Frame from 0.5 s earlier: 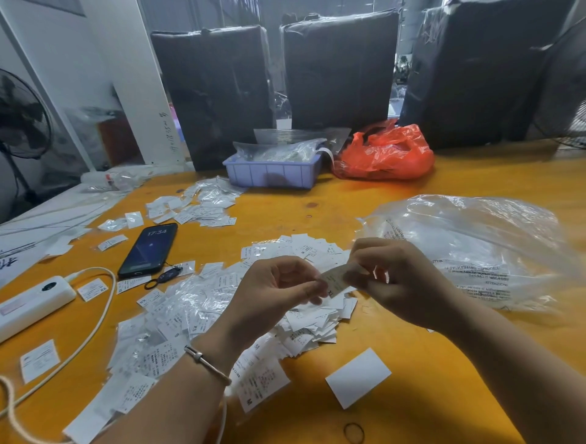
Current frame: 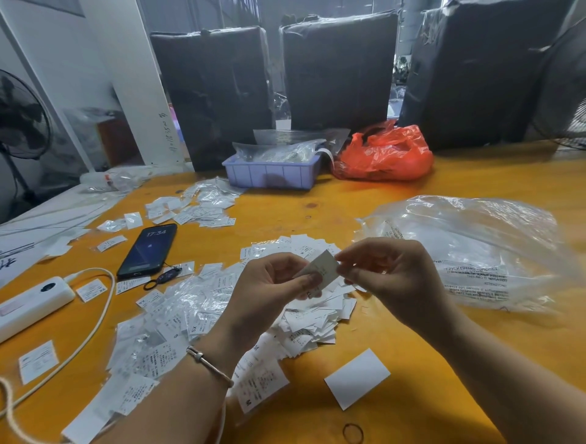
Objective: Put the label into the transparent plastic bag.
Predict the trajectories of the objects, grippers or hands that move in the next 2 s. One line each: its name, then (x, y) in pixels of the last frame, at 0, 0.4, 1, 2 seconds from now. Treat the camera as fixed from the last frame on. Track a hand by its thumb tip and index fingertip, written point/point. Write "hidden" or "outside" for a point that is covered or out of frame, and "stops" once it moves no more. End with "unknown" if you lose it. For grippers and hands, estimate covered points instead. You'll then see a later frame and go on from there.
white label in a small transparent plastic bag: (320, 271) (307, 292) (313, 287) hidden
left hand: (320, 277)/(321, 272) (322, 280)/(320, 274) (317, 270)/(318, 269) (221, 309)/(215, 301)
right hand: (342, 270)/(337, 258) (325, 283)/(323, 271) (333, 274)/(331, 268) (340, 273)/(332, 262)

